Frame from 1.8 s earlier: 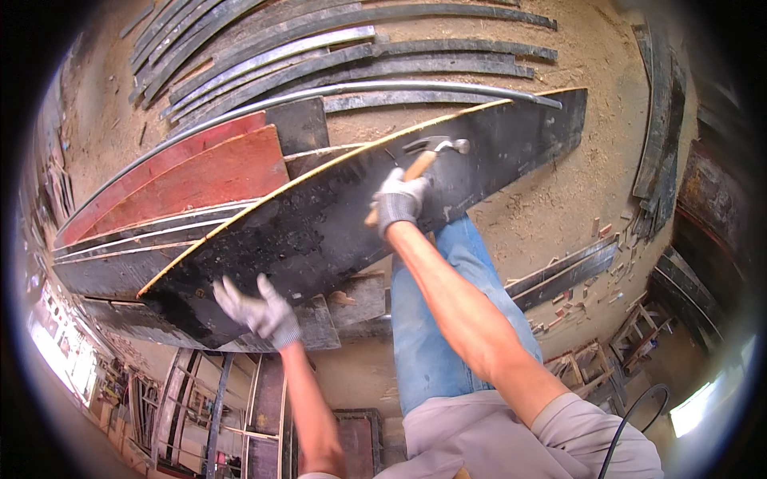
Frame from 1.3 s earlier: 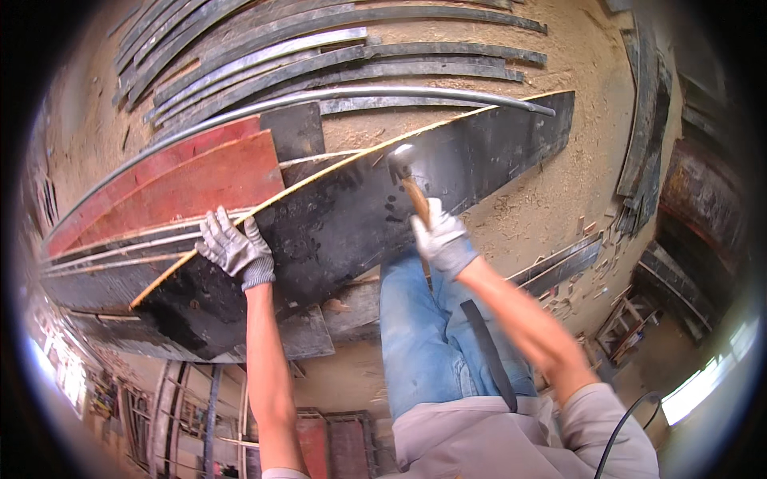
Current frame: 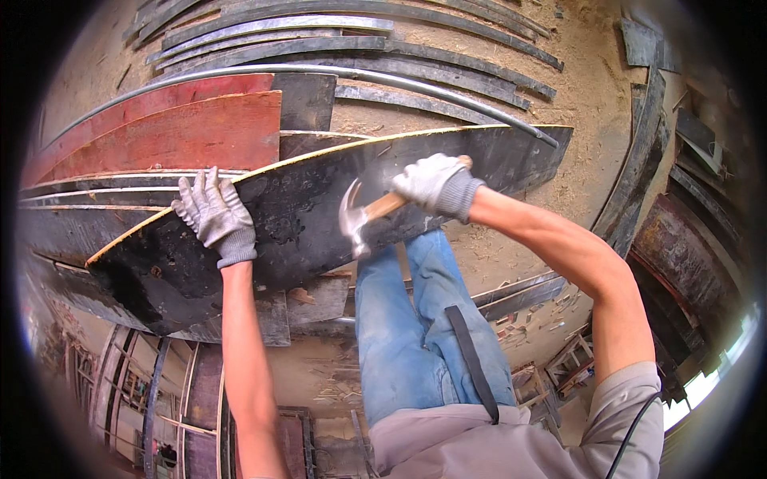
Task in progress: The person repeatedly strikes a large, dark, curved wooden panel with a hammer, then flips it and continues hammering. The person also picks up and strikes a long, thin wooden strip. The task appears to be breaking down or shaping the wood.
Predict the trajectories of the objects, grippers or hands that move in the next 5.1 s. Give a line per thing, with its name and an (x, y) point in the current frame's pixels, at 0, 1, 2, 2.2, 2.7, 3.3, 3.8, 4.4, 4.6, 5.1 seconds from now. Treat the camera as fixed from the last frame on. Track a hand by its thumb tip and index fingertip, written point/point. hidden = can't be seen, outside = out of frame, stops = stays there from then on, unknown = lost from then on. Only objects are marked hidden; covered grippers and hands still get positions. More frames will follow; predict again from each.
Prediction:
claw hammer with wooden handle: (386, 205) (407, 175) (412, 158) (402, 163) (443, 116) (393, 126) (427, 154) (399, 121) (414, 137) (411, 133)
left hand: (225, 178)/(213, 168) (228, 179)/(209, 171) (236, 184)/(214, 177) (238, 186)/(215, 175) (247, 188)/(216, 173) (263, 186)/(226, 175) (262, 184)/(230, 180) (264, 183)/(230, 181) stops
right hand: (414, 184)/(415, 180) (431, 166)/(431, 163) (442, 163)/(443, 157) (434, 162)/(435, 155) (439, 147)/(445, 145) (396, 136)/(417, 144) (432, 171)/(444, 169) (394, 122)/(427, 146) (414, 147)/(434, 151) (411, 141)/(436, 168)

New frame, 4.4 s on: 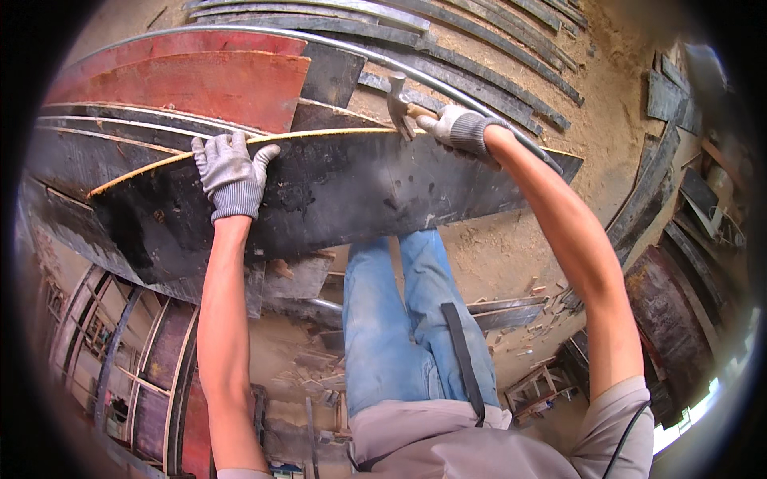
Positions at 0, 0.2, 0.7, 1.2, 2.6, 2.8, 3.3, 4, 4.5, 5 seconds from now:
claw hammer with wooden handle: (417, 114) (427, 133) (426, 128) (428, 168) (453, 187) (447, 198) (422, 200) (456, 208) (377, 140) (369, 101)
large dark curved wooden panel: (336, 189) (331, 191) (341, 191) (358, 191) (356, 196) (358, 191) (361, 191) (311, 196) (336, 208) (339, 219)
left hand: (273, 144)/(240, 135) (276, 145)/(241, 133) (278, 145)/(243, 135) (278, 150)/(244, 137) (273, 150)/(248, 131) (272, 152)/(249, 133) (273, 158)/(250, 131) (107, 226)/(103, 230) (141, 235)/(145, 225) (130, 246)/(147, 248)
right hand: (413, 113)/(438, 144) (425, 142)/(443, 151) (425, 136)/(442, 167) (420, 178)/(430, 179) (435, 186)/(448, 186) (424, 193)/(434, 195) (409, 202)/(429, 191) (453, 212)/(443, 212) (354, 159)/(362, 157) (345, 131)/(354, 138)

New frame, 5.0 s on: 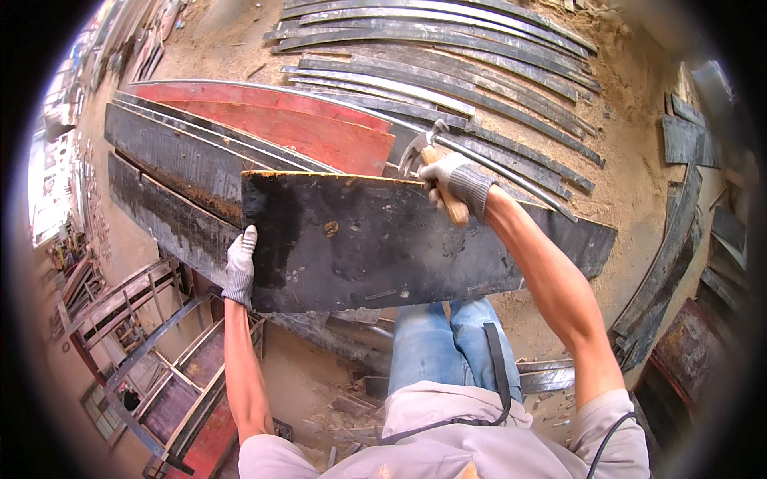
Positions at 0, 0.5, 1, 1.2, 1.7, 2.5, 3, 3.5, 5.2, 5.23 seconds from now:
claw hammer with wooden handle: (433, 162) (420, 226) (420, 228) (461, 229) (497, 243) (506, 265) (487, 269) (493, 270) (392, 273) (391, 265)
large dark curved wooden panel: (407, 244) (437, 260) (442, 287) (436, 287) (435, 292) (443, 301) (449, 304) (462, 315) (429, 401) (429, 400)
left hand: (251, 228)/(258, 237) (249, 247)/(249, 264) (234, 268)/(250, 290) (230, 266)/(251, 293) (228, 272)/(248, 297) (244, 276)/(266, 300) (262, 284)/(281, 300) (279, 297)/(297, 300) (312, 387)/(322, 291) (313, 386)/(324, 291)
right hand: (420, 176)/(425, 180) (405, 239)/(422, 231) (396, 241)/(408, 237) (453, 254)/(454, 249) (488, 259)/(491, 247) (482, 273)/(494, 266) (475, 281)/(485, 276) (486, 290)/(495, 278) (363, 250)/(385, 281) (361, 248)/(381, 277)

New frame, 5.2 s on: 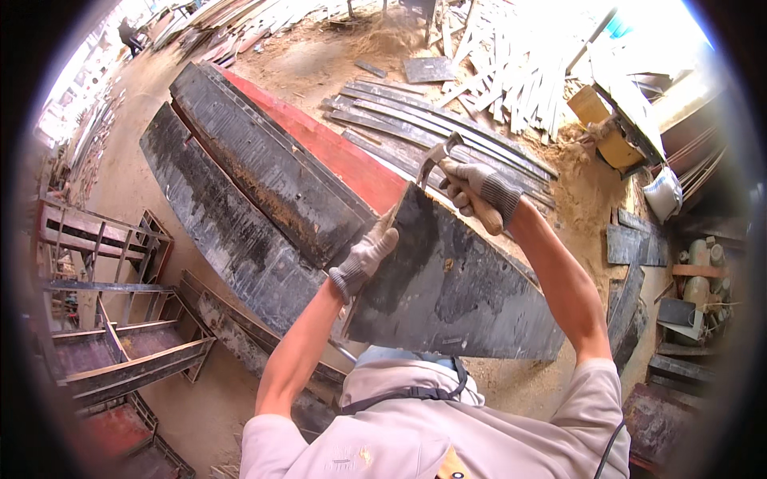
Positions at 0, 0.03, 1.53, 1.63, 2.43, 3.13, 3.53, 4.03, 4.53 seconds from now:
claw hammer with wooden handle: (457, 177) (456, 175) (492, 178) (490, 175) (477, 209) (474, 251) (471, 238) (498, 259) (522, 261)
large dark curved wooden panel: (453, 285) (453, 284) (462, 275) (462, 275) (475, 282) (513, 289) (509, 296) (512, 299) (519, 303)
left hand: (396, 230)/(398, 206) (397, 229)/(398, 207) (381, 206)/(414, 196) (384, 203)/(414, 195) (404, 214)/(431, 209) (427, 219)/(455, 209) (417, 226)/(451, 222) (427, 228)/(451, 250) (445, 244)/(449, 262)
right hand: (449, 165)/(452, 181) (446, 167)/(450, 181) (474, 193)/(479, 198) (472, 185)/(479, 184) (470, 223)/(473, 218) (462, 247)/(458, 258) (465, 239)/(463, 250) (496, 246)/(494, 252) (514, 246)/(504, 259)

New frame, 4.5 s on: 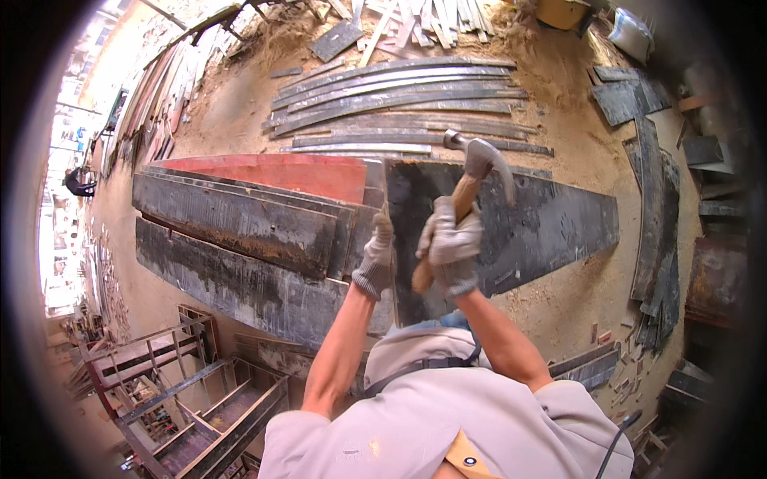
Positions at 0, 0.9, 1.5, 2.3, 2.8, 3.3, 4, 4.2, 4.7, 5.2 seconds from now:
claw hammer with wooden handle: (463, 194) (459, 166) (505, 191) (505, 285) (519, 313) (584, 327) (601, 306) (570, 329) (624, 296) (583, 314)
large dark curved wooden panel: (497, 234) (496, 223) (488, 226) (513, 242) (537, 248) (545, 249) (534, 253) (539, 255) (533, 249) (538, 247)
left hand: (379, 217)/(405, 226) (389, 216)/(419, 208) (390, 208)/(428, 201) (452, 242)/(461, 239) (464, 241)/(466, 230) (496, 228)/(481, 200) (482, 245)/(468, 220) (485, 248)/(477, 222) (484, 247)/(466, 205) (482, 237)/(467, 198)
right hand: (442, 183)/(441, 202) (445, 167)/(449, 181) (511, 202)/(492, 208) (503, 305)/(516, 292) (524, 333)/(533, 320) (561, 349)/(567, 339) (612, 310)/(593, 324) (579, 338)/(572, 352) (601, 324)/(582, 342) (577, 340)/(568, 342)

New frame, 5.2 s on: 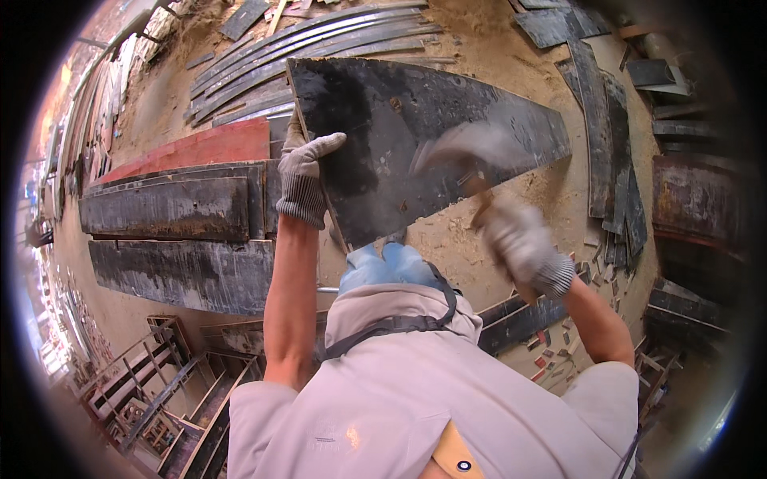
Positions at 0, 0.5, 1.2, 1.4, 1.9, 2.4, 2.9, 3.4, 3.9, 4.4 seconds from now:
claw hammer with wooden handle: (482, 194) (458, 240) (467, 238) (541, 206) (516, 260) (569, 311) (605, 313) (622, 345) (628, 320) (652, 333)
large dark curved wooden panel: (417, 138) (422, 131) (430, 141) (427, 147) (479, 143) (686, 288) (682, 298) (692, 304) (699, 295) (710, 274)
left hand: (341, 137)/(322, 105) (344, 128)/(319, 92) (354, 144)/(356, 136) (357, 149)/(344, 122) (400, 108)/(386, 81) (661, 319)/(713, 268) (676, 318)/(705, 296) (695, 325)/(712, 276) (707, 320)/(725, 283) (722, 308)/(735, 270)
right hand: (476, 225)/(476, 237) (465, 254)/(477, 258) (473, 249)/(476, 251) (541, 227)/(513, 223) (524, 268)/(508, 282) (560, 314)/(549, 317) (598, 310)/(583, 310) (612, 342)/(598, 349) (625, 316)/(614, 319) (646, 330)/(630, 338)

